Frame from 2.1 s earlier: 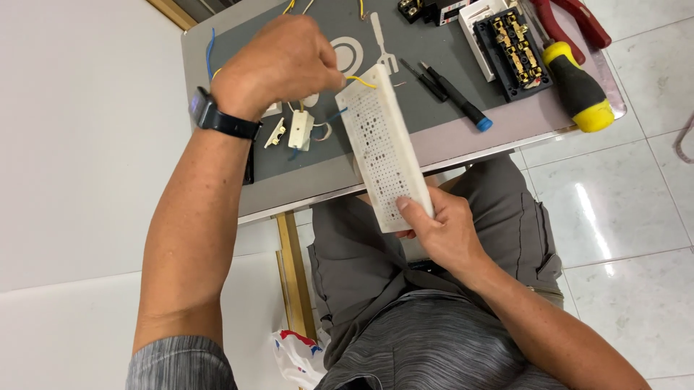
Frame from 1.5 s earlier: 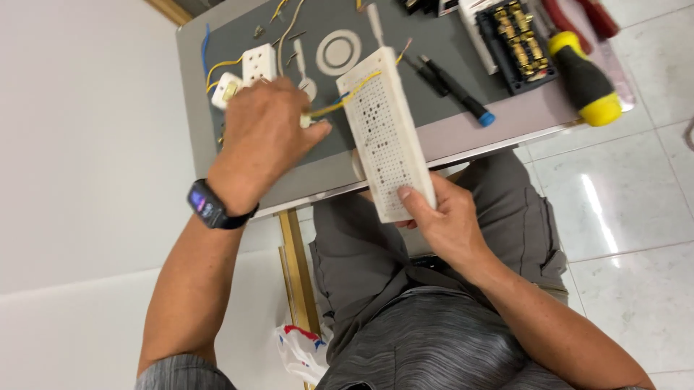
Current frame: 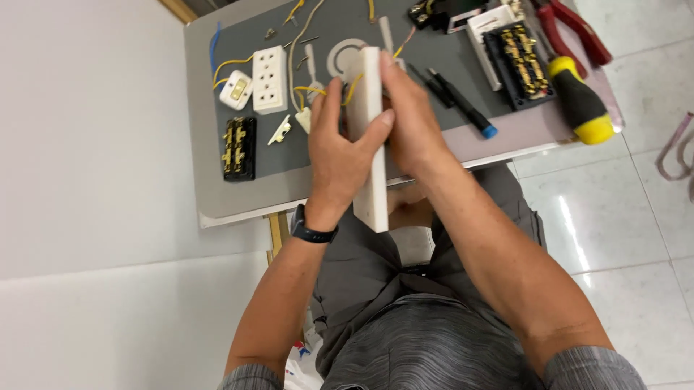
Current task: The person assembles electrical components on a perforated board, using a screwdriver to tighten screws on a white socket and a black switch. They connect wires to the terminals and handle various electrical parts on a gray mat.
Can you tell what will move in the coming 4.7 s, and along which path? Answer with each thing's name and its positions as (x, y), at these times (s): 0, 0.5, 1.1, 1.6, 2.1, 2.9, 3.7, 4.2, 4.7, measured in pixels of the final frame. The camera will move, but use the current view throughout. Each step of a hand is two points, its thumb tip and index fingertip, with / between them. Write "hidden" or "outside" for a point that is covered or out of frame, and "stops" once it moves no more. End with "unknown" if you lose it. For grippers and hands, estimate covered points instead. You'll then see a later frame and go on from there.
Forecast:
white perforated board: (369, 139) (384, 129) (379, 134) (394, 139) (415, 287) (422, 319) (437, 341) (441, 326) (440, 329)
cream fuse holder with yellow and blue wires: (304, 119) (304, 119) (320, 98) (301, 56) (367, 221) (392, 280) (424, 272) (453, 232) (444, 235)
left hand: (388, 118)/(340, 80) (371, 130)/(321, 94) (332, 103)/(307, 92) (320, 82)/(290, 14) (386, 235)/(386, 220) (411, 302)/(410, 279) (400, 285)/(401, 196) (409, 299)/(415, 301) (389, 286)/(393, 267)
right hand: (387, 59)/(361, 56) (398, 55)/(380, 70) (401, 62)/(396, 73) (400, 61)/(380, 73) (407, 204)/(395, 215) (428, 248)/(419, 252) (432, 281)/(428, 246) (469, 260)/(477, 220) (463, 249)/(462, 212)

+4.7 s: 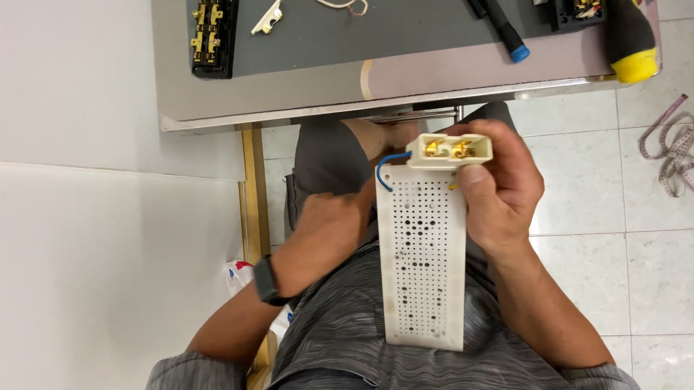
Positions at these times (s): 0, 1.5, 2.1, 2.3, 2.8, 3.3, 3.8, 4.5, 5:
white perforated board: (423, 256) (427, 250) (440, 256) (434, 258) (430, 253) (430, 237) (436, 229) stops
cream fuse holder with yellow and blue wires: (449, 151) (399, 190) (394, 206) (403, 207) (387, 203) (400, 186) (439, 184) (454, 181) (446, 177)
left hand: (371, 212)/(377, 193) (402, 209)/(417, 172) (417, 218)/(420, 186) (416, 216)/(417, 185) (394, 209)/(394, 180) (399, 194)/(395, 172) (402, 196)/(402, 152) (401, 183)/(405, 178) (426, 195)/(437, 162)
right hand: (469, 167)/(475, 125) (441, 199)/(443, 150) (431, 208)/(416, 198) (422, 210)/(414, 208) (428, 227)/(429, 182) (440, 203)/(431, 143) (453, 196)/(463, 119) (474, 190)/(473, 131) (473, 186)/(460, 131)

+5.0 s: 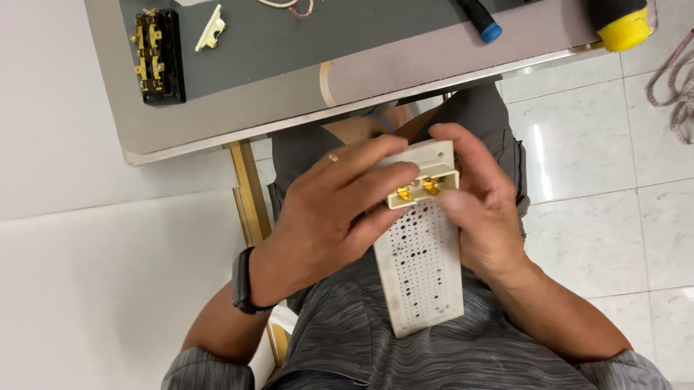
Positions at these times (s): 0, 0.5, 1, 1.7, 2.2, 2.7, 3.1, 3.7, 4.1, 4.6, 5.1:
white perforated board: (418, 241) (425, 238) (424, 237) (418, 243) (416, 241) (414, 241) (447, 199) (380, 85) (379, 88) (382, 86) (387, 90)
cream fuse holder with yellow and blue wires: (421, 186) (421, 190) (419, 195) (402, 198) (399, 194) (407, 184) (461, 135) (371, 3) (367, 7) (370, 1) (379, 2)
left hand: (403, 207)/(407, 174) (398, 203)/(402, 177) (395, 206)/(402, 182) (382, 213)/(382, 184) (376, 210)/(378, 181) (401, 219)/(395, 167) outside outside outside outside outside/(331, 16)
right hand: (449, 195)/(433, 131) (470, 184)/(439, 131) (455, 192)/(433, 127) (428, 186)/(414, 140) (420, 181)/(412, 142) (428, 169)/(423, 136) (488, 123)/(481, 91) outside outside outside outside

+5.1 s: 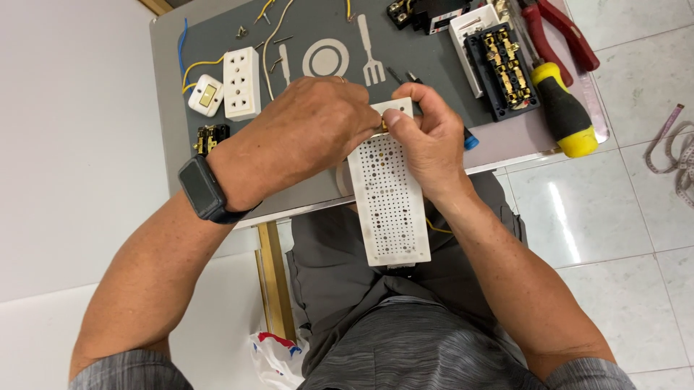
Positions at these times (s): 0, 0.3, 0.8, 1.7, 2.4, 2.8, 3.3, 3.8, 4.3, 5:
white perforated board: (388, 186) (392, 189) (398, 190) (400, 191) (393, 189) (391, 191) (395, 192) (383, 194) (373, 194) (370, 200)
cream fuse holder with yellow and blue wires: (380, 126) (382, 126) (386, 128) (386, 129) (376, 132) (374, 133) (379, 130) (365, 139) (358, 145) (362, 149)
left hand: (370, 124)/(343, 141) (378, 124)/(347, 137) (387, 131)/(357, 136) (361, 128)/(392, 126) (378, 128)/(380, 121) (372, 132)/(371, 113) (369, 144)/(350, 113) (360, 145)/(347, 116) (346, 149)/(334, 125) (349, 152)/(344, 131)
right hand: (390, 113)/(393, 104) (392, 114)/(394, 103) (394, 118)/(394, 103) (397, 124)/(395, 107) (393, 123)/(391, 106) (387, 125)/(389, 107) (397, 115)/(396, 99) (381, 128)/(382, 102) (380, 146)/(406, 100) (491, 155)/(497, 143)

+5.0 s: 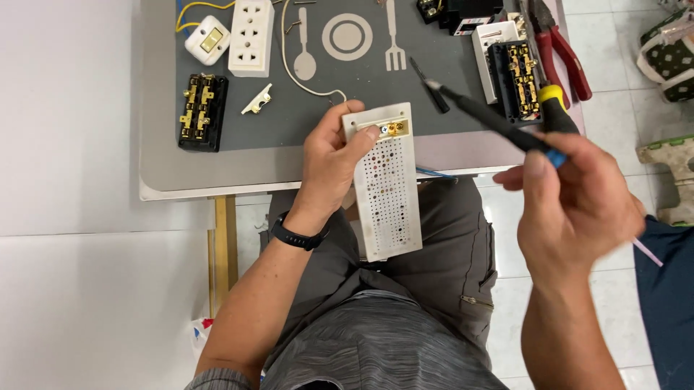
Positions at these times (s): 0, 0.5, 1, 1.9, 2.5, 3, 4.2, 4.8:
white perforated board: (383, 182) (380, 182) (379, 181) (375, 186) (381, 185) (383, 186) (376, 103) (377, 103)
cream fuse holder with yellow and blue wires: (385, 130) (382, 129) (383, 129) (383, 127) (383, 126) (384, 126) (376, 40) (371, 41)
black screwdriver with blue cap: (499, 125) (446, 151) (441, 150) (431, 122) (408, 126) (421, 122) (420, 38) (418, 41)
white wire: (284, 38) (284, 38) (284, 38) (284, 38) (284, 38) (284, 38) (284, 38) (297, 8)
small metal screw: (385, 130) (385, 130) (389, 129) (394, 127) (384, 127) (386, 124) hidden (370, 33)
left hand: (373, 129)/(366, 109) (374, 130)/(367, 109) (373, 131)/(368, 110) (376, 125)/(373, 109) (376, 124)/(372, 111) (378, 123)/(372, 111) (365, 40)/(352, 24) (267, 60)/(242, 51)
right hand: (532, 149)/(540, 139) (480, 158)/(487, 151) (473, 160)/(480, 153) (423, 127)/(481, 120) (399, 128)/(447, 127) (406, 132)/(453, 108) (417, 24)/(428, 26) (408, 33)/(421, 32)

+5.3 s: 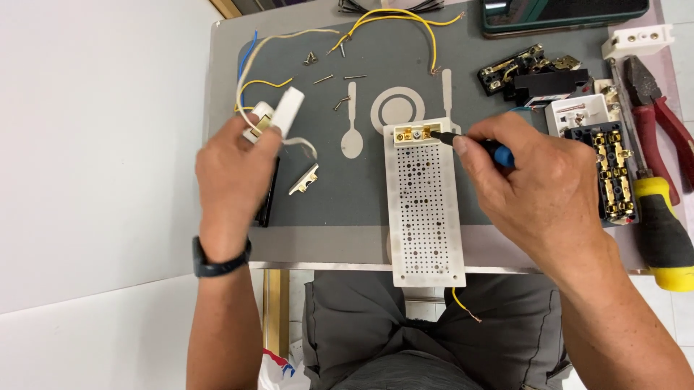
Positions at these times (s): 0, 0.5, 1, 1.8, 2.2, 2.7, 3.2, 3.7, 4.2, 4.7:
white perforated board: (424, 204) (424, 204) (420, 227) (433, 208) (422, 208) stops
black screwdriver with blue cap: (472, 144) (447, 160) (441, 150) (509, 166) stops
white three-outlet socket: (285, 113) (297, 131) (296, 133) (296, 133) (296, 133) (296, 133) (296, 133) (296, 133) hidden hidden
black socket base with brass contacts: (607, 173) (607, 173) (607, 173) (607, 173) (615, 172) (573, 207) (550, 227) (564, 232) stops
white wire: (241, 81) (293, 94) (310, 93) (310, 93) (310, 93) (310, 93) (310, 93) (310, 93) (310, 93) hidden
left hand: (273, 132)/(267, 126) (296, 143)/(282, 125) (422, 180)/(424, 143) (491, 198)/(498, 174) (485, 207)/(491, 185) (545, 222)/(566, 191) (533, 141)/(547, 128) (559, 110)/(556, 123) (561, 109)/(559, 114) (575, 132)/(584, 136)
right hand: (464, 138)/(474, 139) (450, 147)/(458, 146) (490, 131)/(487, 148) (576, 225)/(619, 214) (590, 201)/(659, 167) (598, 188)/(607, 184) (535, 240)/(578, 214) (546, 244)/(587, 227) (549, 246)/(584, 229) (546, 246)/(580, 229)

